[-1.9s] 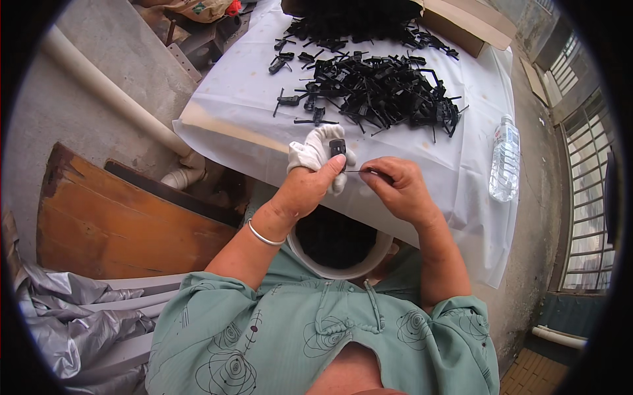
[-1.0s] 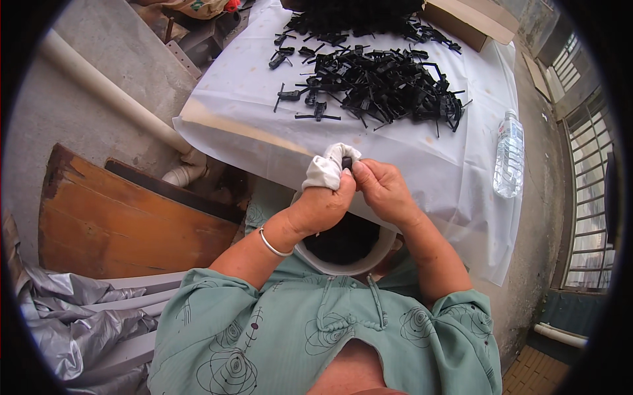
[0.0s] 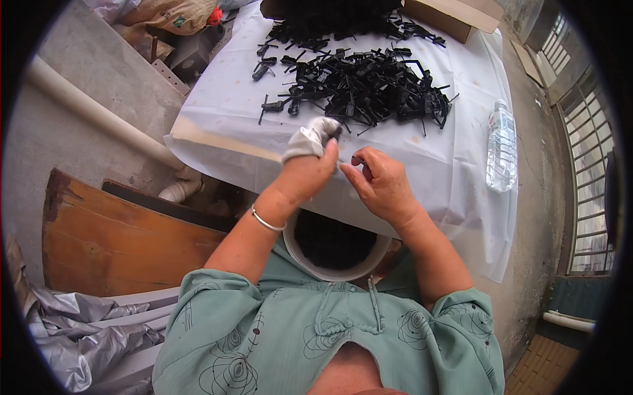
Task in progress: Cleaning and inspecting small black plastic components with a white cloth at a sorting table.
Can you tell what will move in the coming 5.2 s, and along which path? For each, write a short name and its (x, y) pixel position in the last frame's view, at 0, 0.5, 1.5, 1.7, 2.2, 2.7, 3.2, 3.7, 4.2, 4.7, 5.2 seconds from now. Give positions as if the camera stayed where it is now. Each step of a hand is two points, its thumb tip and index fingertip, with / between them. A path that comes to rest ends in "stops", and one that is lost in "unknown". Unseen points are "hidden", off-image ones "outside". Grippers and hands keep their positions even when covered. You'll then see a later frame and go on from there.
small black plastic part: (335, 132) (361, 163) (339, 148) (356, 161) (352, 160) hidden hidden hidden hidden hidden hidden
small black plastic part: hidden hidden hidden hidden hidden hidden (373, 148) (365, 152) (365, 158) (353, 162) (349, 155)
small thin trimming knife: (356, 164) (360, 164) (369, 164) (375, 159) hidden hidden hidden (374, 171) (374, 168) stops
left hand: (331, 141)/(330, 130) (358, 165)/(361, 149) (343, 153)/(349, 136) (357, 168)/(366, 149) (351, 170)/(356, 153) (344, 102)/(350, 85) (361, 149)/(379, 113) (358, 154)/(362, 144) (366, 171)/(367, 153) (354, 168)/(356, 147) (349, 158)/(353, 137)
right hand: (348, 165)/(358, 163) (358, 161)/(370, 164) (364, 172)/(366, 170) (361, 167)/(366, 170) (355, 164)/(355, 175) (384, 137)/(394, 147) (383, 135)/(383, 135) (363, 172)/(364, 160) (372, 156)/(376, 167) (354, 159)/(350, 174) (368, 169)/(367, 164)

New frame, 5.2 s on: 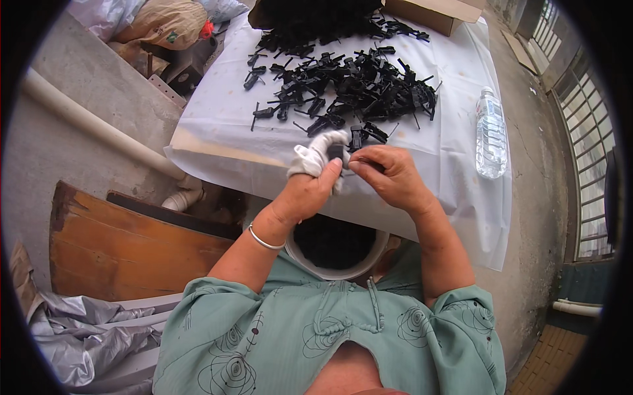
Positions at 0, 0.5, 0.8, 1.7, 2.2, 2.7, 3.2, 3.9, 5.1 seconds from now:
small black plastic part: (356, 138) (356, 138) (356, 138) (338, 147) (346, 155) (342, 164) (336, 157) (341, 167) hidden
small black plastic part: (377, 133) (377, 133) (377, 133) (377, 133) (377, 133) (377, 133) (377, 133) (377, 133) (348, 152)
left hand: (337, 157)/(339, 136) (346, 168)/(354, 151) (344, 171)/(350, 156) (335, 146)/(338, 133) (347, 170)/(348, 152) (343, 174)/(344, 153) (340, 164)/(345, 146) (344, 176)/(345, 160) (347, 163)/(350, 141)
right hand: (356, 165)/(355, 161) (353, 161)/(362, 166) (345, 167)/(352, 178) (353, 171)/(357, 164) (357, 157)/(361, 170) (343, 163)/(339, 179) (358, 167)/(360, 161) (342, 169)/(347, 178) (351, 175)/(354, 164)

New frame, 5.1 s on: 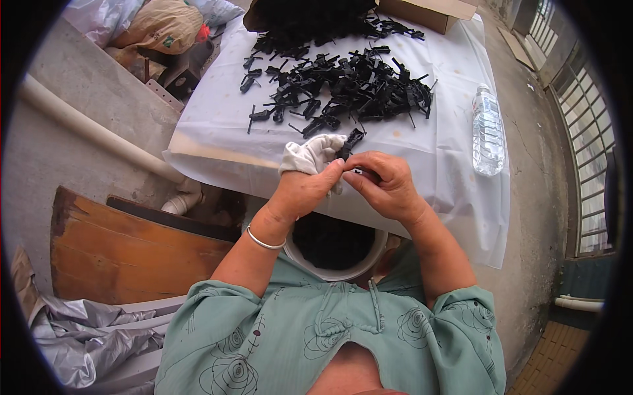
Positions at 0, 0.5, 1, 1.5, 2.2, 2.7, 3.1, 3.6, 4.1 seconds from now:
small black plastic part: (343, 153) (346, 156) (337, 167) (331, 167) (321, 153) (332, 167) (333, 173) hidden hidden
small black plastic part: (354, 138) (354, 138) (354, 138) (354, 138) (354, 138) (354, 138) (354, 138) (337, 150) (346, 160)
left hand: (343, 163)/(345, 142) (346, 169)/(347, 149) (338, 174)/(338, 152) (334, 176)/(335, 155) (324, 160)/(324, 140) (337, 178)/(345, 161) (335, 184)/(339, 168) (338, 155)/(334, 138) (347, 172)/(349, 153)
right hand: (347, 175)/(349, 164) (352, 160)/(357, 171) (341, 161)/(338, 183) (337, 164)/(334, 185) (347, 177)/(347, 170) (346, 169)/(351, 175) (335, 178)/(343, 188) (354, 172)/(359, 172) (353, 157)/(357, 172)

